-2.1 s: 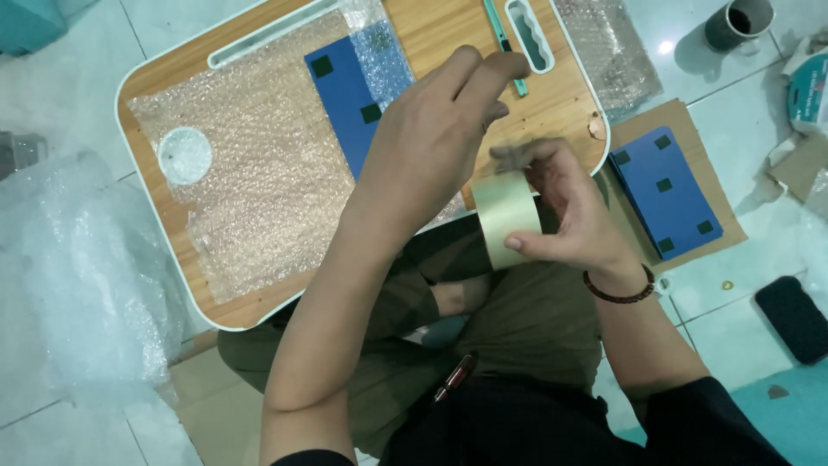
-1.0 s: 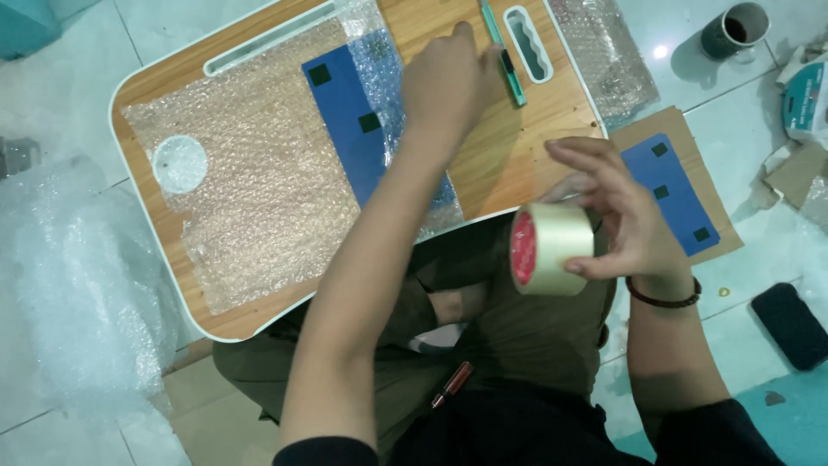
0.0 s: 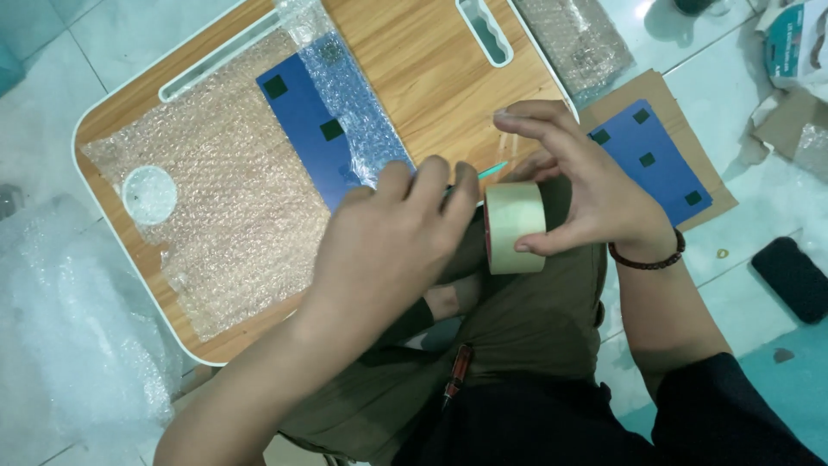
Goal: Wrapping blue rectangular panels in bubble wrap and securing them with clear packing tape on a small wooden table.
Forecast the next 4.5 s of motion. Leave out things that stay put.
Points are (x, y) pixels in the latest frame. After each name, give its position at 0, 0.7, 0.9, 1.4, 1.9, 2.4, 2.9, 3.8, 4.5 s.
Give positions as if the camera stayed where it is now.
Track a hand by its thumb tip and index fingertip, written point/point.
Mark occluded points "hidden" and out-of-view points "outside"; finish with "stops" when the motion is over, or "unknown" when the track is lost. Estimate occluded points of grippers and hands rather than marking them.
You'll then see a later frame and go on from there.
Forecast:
clear packing tape roll: (515, 228) (531, 226) (549, 197) (527, 105) (548, 86) stops
green utility knife: (476, 177) (454, 159) (442, 115) (467, 92) (471, 119) (438, 76) stops
left hand: (432, 201)/(450, 160) (415, 176)/(423, 152) (423, 147)/(424, 115) (474, 121)/(461, 114) (491, 181)/(464, 150) (388, 151)/(383, 132) (323, 170)/(328, 164) (313, 61)/(305, 88) (322, 69)/(302, 83)
right hand: (516, 246)/(500, 119) (532, 250)/(520, 107) (546, 222)/(564, 72) (509, 133)/outside (504, 101)/(495, 4) (434, 166)/(431, 78) (401, 173)/(394, 97) (360, 121)/(322, 25) (363, 112)/(324, 41)

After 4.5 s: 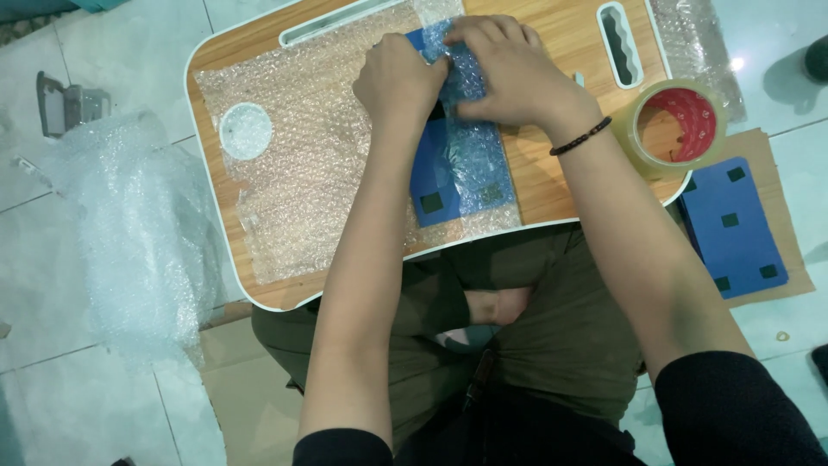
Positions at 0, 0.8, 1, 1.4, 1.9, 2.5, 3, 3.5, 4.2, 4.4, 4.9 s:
bubble wrap sheet: (347, 142) (347, 142) (347, 142) (347, 142) (347, 142) (347, 142) (355, 150) (337, 177) (370, 178) (377, 171) (481, 148)
left hand: (439, 64)/(417, 73) (432, 64)/(415, 72) (431, 66)/(412, 68) (424, 74)/(400, 51) (436, 98)/(408, 56) (313, 197)/(279, 169) (271, 228)/(232, 226) (233, 227)/(232, 218) (260, 170)/(295, 124) (260, 175)/(302, 86) (398, 81)/(439, 9)
right hand: (467, 114)/(453, 38) (462, 102)/(453, 37) (456, 109)/(452, 31) (456, 111)/(451, 37) (457, 110)/(451, 34) (460, 108)/(444, 52) (443, 108)/(439, 51) (439, 147)/(436, 95) (375, 323)/(391, 200) (339, 280)/(368, 222) (511, 198)/(574, 151)

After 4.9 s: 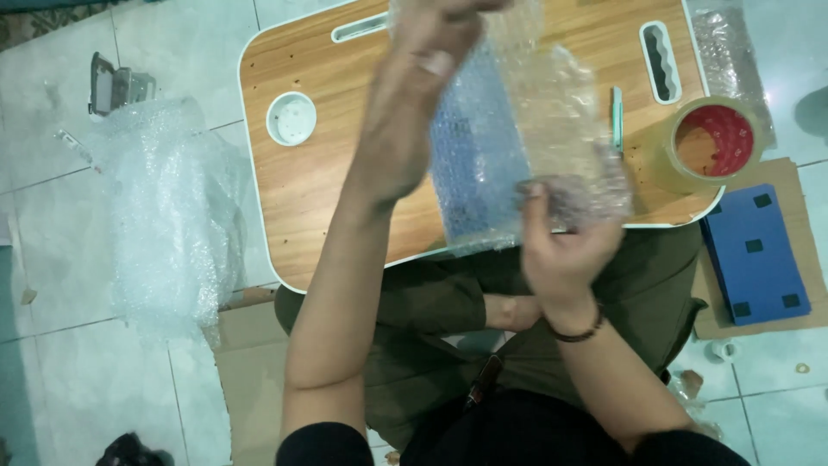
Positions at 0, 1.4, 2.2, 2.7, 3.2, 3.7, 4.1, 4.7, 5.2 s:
blue rectangular panel: (476, 142) (449, 131) (437, 147) (431, 140) (431, 140) (431, 140) (431, 140) (429, 140) (421, 231)
bubble wrap sheet: (511, 140) (467, 106) (433, 121) (430, 117) (430, 117) (430, 117) (430, 117) (429, 123) (431, 231)
left hand: (444, 69)/(487, 8) (367, 81)/(331, 58) (440, 196)/(431, 150) (441, 167)/(426, 113) (437, 153)/(421, 106) (439, 160)/(420, 117) (425, 146)/(411, 95) (431, 157)/(403, 98) (396, 250)/(396, 230)
right hand: (533, 193)/(597, 149) (522, 158)/(573, 103) (457, 199)/(450, 161) (447, 169)/(446, 117) (456, 158)/(454, 103) (459, 139)/(453, 89) (462, 170)/(450, 98) (471, 181)/(452, 89) (499, 234)/(489, 210)

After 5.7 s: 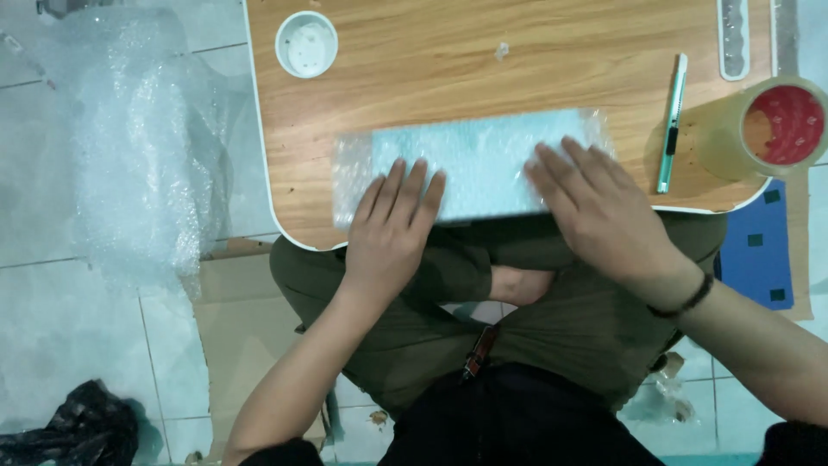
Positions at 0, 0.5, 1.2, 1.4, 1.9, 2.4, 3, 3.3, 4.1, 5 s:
blue rectangular panel: (481, 168) (473, 139) (475, 143) (471, 144) (458, 125) (456, 98) (456, 95) (455, 94) (452, 95) (459, 89)
bubble wrap sheet: (476, 168) (469, 141) (470, 144) (466, 143) (455, 123) (461, 94) (467, 92) stops
left hand: (425, 210)/(432, 179) (462, 181)/(447, 124) (438, 153)/(452, 117) (441, 144)/(450, 106) (474, 152)/(457, 93) (412, 132)/(467, 97) (442, 174)/(434, 129) (439, 170)/(430, 132) (429, 163)/(431, 135) (442, 159)/(461, 135)
right hand: (550, 207)/(531, 163) (509, 165)/(506, 122) (506, 137)/(505, 84) (508, 149)/(511, 99) (502, 147)/(516, 128) (515, 126)/(496, 80) (499, 138)/(500, 115) (503, 139)/(507, 122) (504, 135)/(501, 123) (524, 159)/(513, 140)

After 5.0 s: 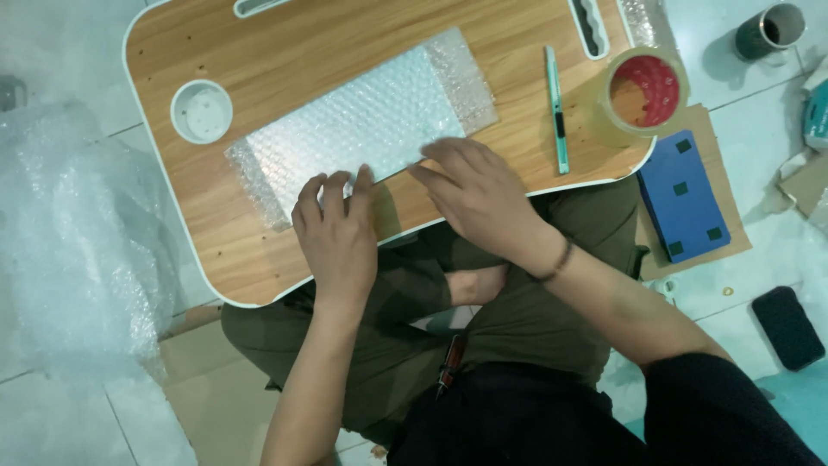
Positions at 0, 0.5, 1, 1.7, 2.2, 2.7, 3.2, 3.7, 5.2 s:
clear packing tape roll: (639, 95) (636, 94) (573, 181) (481, 258) (450, 214) (447, 192) (452, 196) (450, 194) (448, 190)
left hand: (360, 194)/(370, 169) (491, 179)/(490, 157) (552, 182)/(542, 126) (455, 220)/(452, 221) (411, 140)/(410, 145) (409, 118)/(409, 126) (413, 116)/(409, 123) (417, 115)/(408, 120) (417, 124)/(396, 103)
right hand: (433, 178)/(417, 163) (601, 141)/(628, 120) (565, 236)/(590, 225) (478, 292)/(492, 200) (452, 230)/(471, 160) (433, 216)/(461, 133) (439, 228)/(466, 144) (436, 221)/(470, 141) (432, 213)/(469, 135)

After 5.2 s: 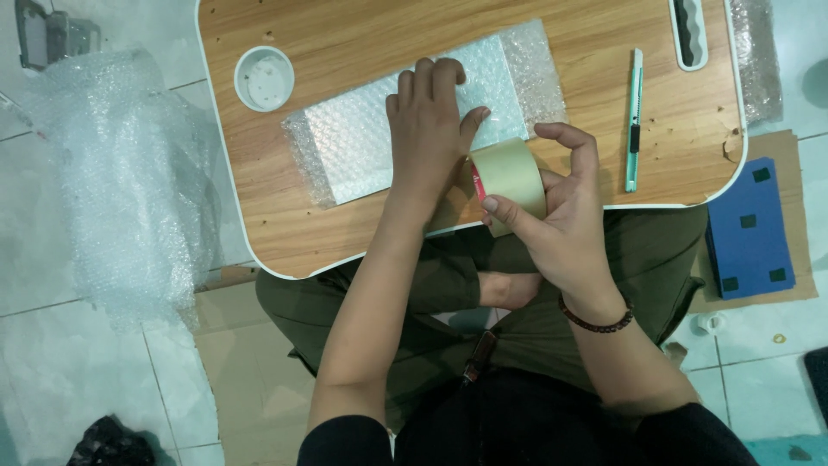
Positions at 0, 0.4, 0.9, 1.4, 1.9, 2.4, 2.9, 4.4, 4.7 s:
clear packing tape roll: (508, 185) (508, 187) (504, 189) (507, 191) (507, 191) (511, 191) (519, 173) (542, 159) (527, 139)
blue rectangular panel: (414, 119) (414, 119) (414, 119) (414, 119) (414, 121) (416, 121) (423, 115) (454, 129) (436, 138)
bubble wrap sheet: (424, 115) (424, 115) (424, 115) (424, 115) (424, 117) (425, 117) (433, 109) (464, 123) (446, 131)
left hand: (482, 111)/(465, 87) (474, 110)/(472, 107) (439, 142)/(474, 97) (475, 176)/(472, 101) (468, 162)/(469, 100) (471, 157)/(477, 98) (465, 129)/(470, 69) (452, 96)/(470, 69) (434, 91)/(453, 72)
right hand: (488, 206)/(541, 131) (488, 208)/(541, 134) (486, 211)/(538, 137) (490, 214)/(542, 141) (492, 219)/(543, 142) (497, 217)/(549, 139) (507, 205)/(568, 121) (537, 174)/(598, 75) (516, 156)/(569, 67)

